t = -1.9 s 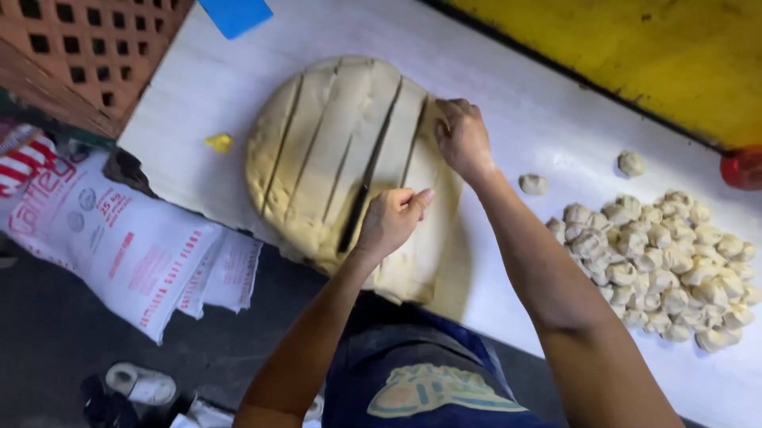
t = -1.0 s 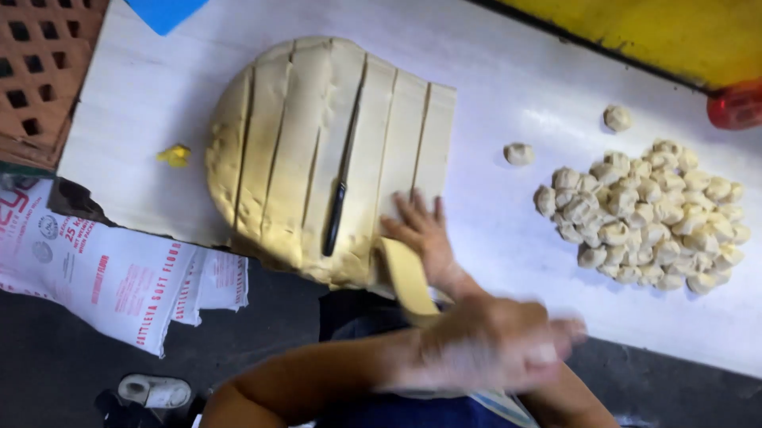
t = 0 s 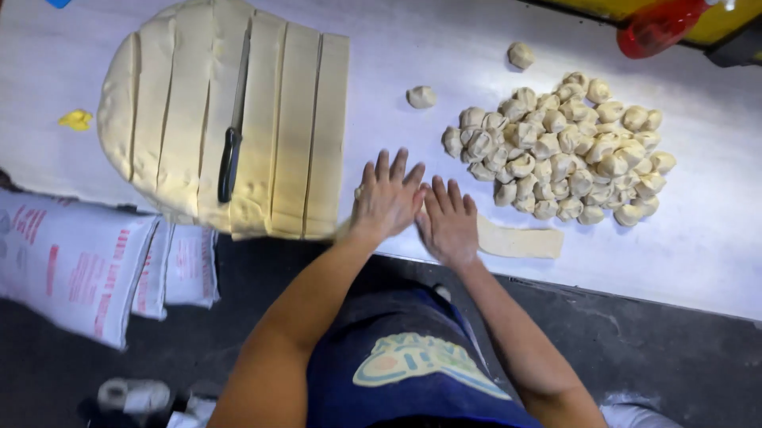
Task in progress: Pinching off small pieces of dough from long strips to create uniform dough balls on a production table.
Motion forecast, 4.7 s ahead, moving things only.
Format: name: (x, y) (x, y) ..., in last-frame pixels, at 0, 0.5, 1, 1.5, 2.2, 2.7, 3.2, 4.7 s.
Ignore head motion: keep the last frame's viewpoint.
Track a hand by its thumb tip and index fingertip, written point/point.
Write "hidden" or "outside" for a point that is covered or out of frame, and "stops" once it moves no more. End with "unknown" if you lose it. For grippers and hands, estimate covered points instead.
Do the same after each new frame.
long dough strip: (452, 232) (450, 227) (486, 229) (425, 233) (393, 209) (407, 208) (398, 219) (372, 209)
left hand: (424, 190)/(423, 164) (419, 208)/(405, 206) (492, 223)/(483, 214) (454, 248)/(449, 222) (450, 215)/(454, 193) (467, 190)/(466, 167) (472, 252)/(476, 229) (445, 226)/(449, 211)
right hand: (420, 214)/(424, 186) (408, 230)/(423, 208) (510, 262)/(518, 230) (464, 263)/(471, 226) (452, 213)/(457, 195) (471, 188)/(474, 181) (492, 256)/(495, 235) (459, 199)/(453, 214)

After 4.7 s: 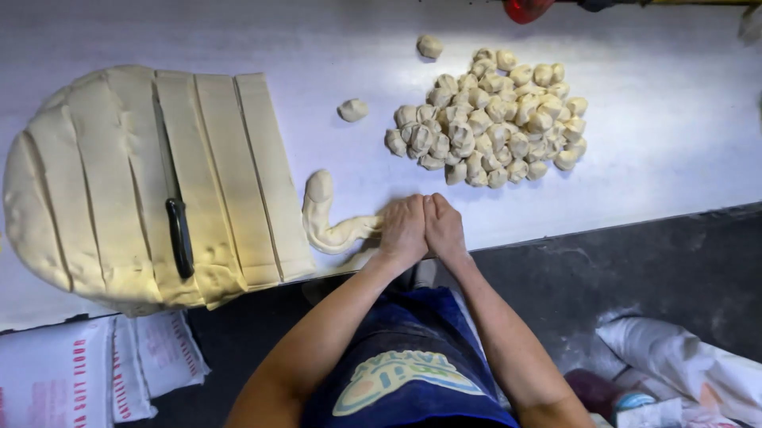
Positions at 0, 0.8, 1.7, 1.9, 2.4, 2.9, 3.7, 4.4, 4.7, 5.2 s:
long dough strip: (348, 231) (343, 234) (335, 228) (331, 234) (323, 223) (326, 229) (342, 212) (384, 220) (394, 212) (394, 195)
left hand: (422, 225)/(422, 210) (398, 221)/(397, 201) (385, 227)/(377, 190) (402, 210)/(395, 205) (374, 219)/(366, 207) (381, 198)/(371, 187) (405, 189)/(403, 195) (411, 245)/(399, 212) (399, 225)/(376, 210) (402, 172)/(384, 154)
right hand: (427, 196)/(425, 211) (397, 192)/(397, 202) (389, 188)/(388, 201) (398, 181)/(400, 190) (374, 198)/(369, 202) (372, 232)/(372, 242) (412, 235)/(412, 244) (421, 229)/(417, 201) (412, 226)/(416, 202) (389, 207)/(395, 168)

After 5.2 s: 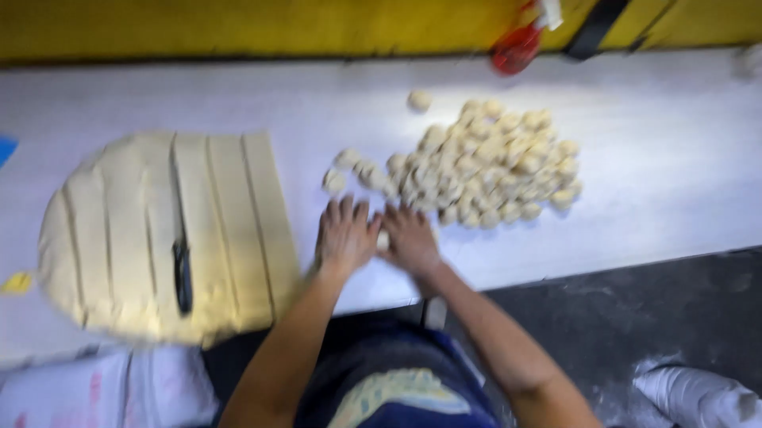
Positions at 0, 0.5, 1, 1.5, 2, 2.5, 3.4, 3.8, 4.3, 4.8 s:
long dough strip: (376, 240) (372, 266) (366, 268) (361, 259) (350, 261) (346, 261) (337, 272) (362, 269) (352, 259) (340, 274)
left hand: (381, 220)/(366, 202) (403, 274)/(399, 249) (410, 270)/(409, 261) (383, 268)/(374, 247) (384, 257)/(383, 258) (357, 262)/(344, 254) (337, 287)/(328, 264) (369, 275)/(368, 258) (353, 271)/(354, 239) (337, 284)/(330, 241)
right hand: (371, 252)/(379, 214) (417, 272)/(420, 253) (414, 240)/(414, 252) (437, 231)/(435, 226) (395, 252)/(396, 262) (355, 241)/(356, 249) (347, 285)/(350, 261) (369, 242)/(374, 252) (371, 245)/(374, 231) (357, 249)/(355, 259)

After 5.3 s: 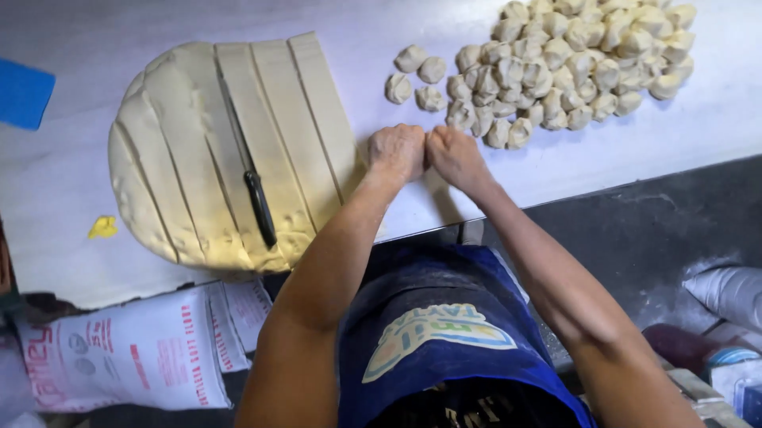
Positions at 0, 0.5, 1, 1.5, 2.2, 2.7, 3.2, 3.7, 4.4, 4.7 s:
short rounded dough strip: (137, 196) (137, 196) (137, 196) (137, 196) (130, 173) (57, 315) (412, 200) (492, 171) (470, 185) (468, 156)
pile of dough balls: (569, 65) (569, 65) (574, 49) stops
left hand: (410, 151)/(413, 150) (467, 125)/(489, 101) (565, 65)/(571, 53) (338, 189)/(343, 201) (111, 119)/(98, 134) outside (372, 215)/(333, 195) (523, 184)/(498, 162) (479, 178)/(466, 152) (468, 136)/(458, 119)
right hand: (427, 134)/(432, 148) (494, 142)/(512, 132) (605, 58)/outside (437, 153)/(433, 143) (364, 150)/(361, 141) (211, 279)/(194, 236) (533, 212)/(470, 158) (510, 186)/(510, 152) (483, 195)/(481, 164) (479, 139)/(476, 117)

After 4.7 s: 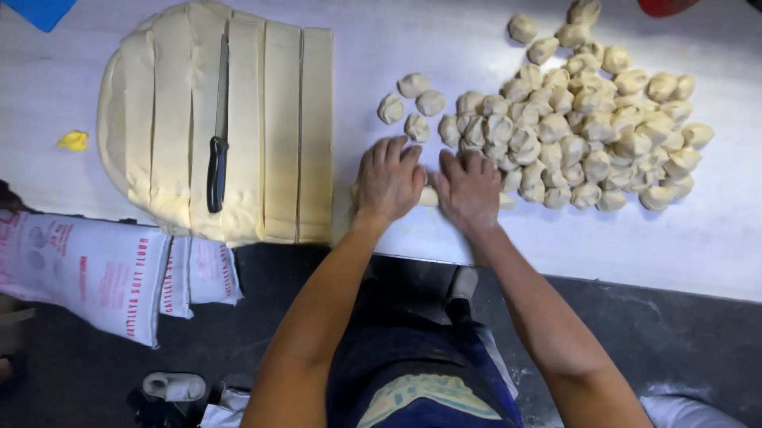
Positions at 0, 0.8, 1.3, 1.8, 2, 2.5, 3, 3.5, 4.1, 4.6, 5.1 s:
short rounded dough strip: (429, 196) (405, 226) (408, 225) (397, 212) (386, 221) (379, 211) (386, 216) (382, 204) (372, 190) (367, 209) (380, 188)
left hand: (424, 177)/(420, 158) (447, 238)/(449, 220) (465, 215)/(460, 213) (433, 229)/(429, 207) (425, 234)/(424, 204) (443, 213)/(435, 194) (421, 217)/(420, 200) (394, 217)/(385, 194) (405, 183)/(398, 183) (380, 222)/(376, 196) (413, 220)/(394, 179)
right hand: (435, 184)/(441, 163) (460, 211)/(458, 216) (477, 248)/(466, 249) (469, 192)/(469, 190) (440, 199)/(438, 207) (406, 241)/(424, 231) (425, 179)/(427, 192) (420, 171)/(420, 163) (382, 274)/(379, 269) (384, 183)/(386, 192) (399, 215)/(410, 176)

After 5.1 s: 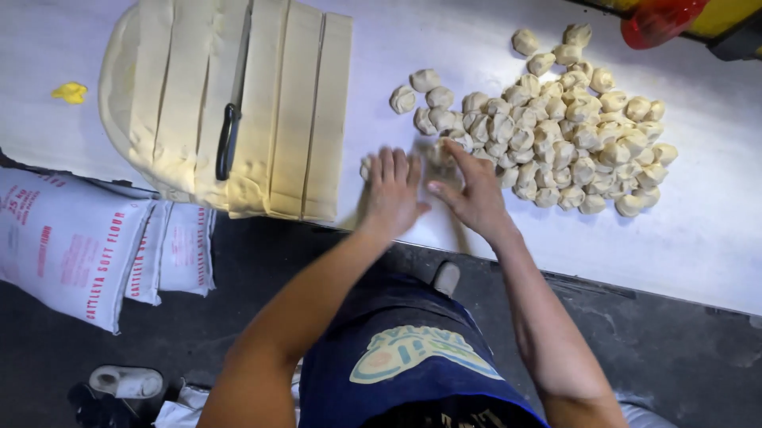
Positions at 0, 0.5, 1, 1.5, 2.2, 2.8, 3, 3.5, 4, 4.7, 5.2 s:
short rounded dough strip: (391, 170) (388, 189) (381, 161) (406, 186) (382, 175) hidden hidden hidden hidden hidden hidden
flat dough strip: (149, 83) (149, 83) (149, 83) (149, 83) (149, 83) (149, 83) (149, 83) (149, 83) (135, 80) (5, 105) (112, 201)
left hand: (422, 202)/(408, 160) (384, 199)/(390, 177) (389, 154)/(391, 158) (405, 198)/(404, 179) (391, 176)/(388, 168) (422, 149)/(426, 130) (477, 140)/(478, 120) (314, 174)/(320, 169) outside outside outside
right hand: (418, 190)/(430, 154) (405, 170)/(403, 175) (392, 194)/(389, 198) (425, 176)/(420, 169) (397, 144)/(399, 155) (440, 164)/(455, 117) (489, 141)/(498, 108) (425, 215)/(423, 199) (364, 169)/(361, 161) (101, 132)/(98, 80) (119, 217)/(124, 215)

